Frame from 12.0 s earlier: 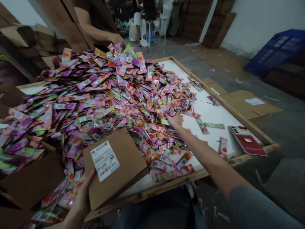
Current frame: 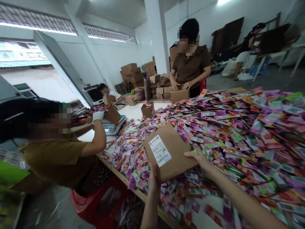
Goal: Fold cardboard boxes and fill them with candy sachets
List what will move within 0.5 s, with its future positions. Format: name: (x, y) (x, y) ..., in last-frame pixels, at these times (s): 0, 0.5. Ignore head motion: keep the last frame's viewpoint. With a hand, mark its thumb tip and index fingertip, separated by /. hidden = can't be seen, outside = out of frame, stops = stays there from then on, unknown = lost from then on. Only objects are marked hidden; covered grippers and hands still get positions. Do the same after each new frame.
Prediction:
flat cardboard box with white label: (169, 151) (273, 184)
left hand: (151, 162)/(158, 161) (237, 192)/(209, 164)
right hand: (191, 153)/(188, 148) outside

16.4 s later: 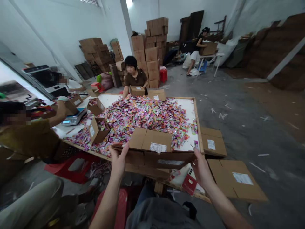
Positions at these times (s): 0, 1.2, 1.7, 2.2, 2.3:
brown cardboard box with flaps: (155, 159) (141, 137) (137, 147) (139, 141) (141, 140)
left hand: (126, 142)/(118, 145) (127, 121)/(134, 119) (131, 133)/(131, 125) (133, 131)/(130, 124) (132, 132)/(131, 127)
right hand: (193, 149)/(187, 151) (165, 138)/(165, 141) (153, 149)/(153, 142) (154, 144)/(157, 136) (152, 148)/(156, 147)

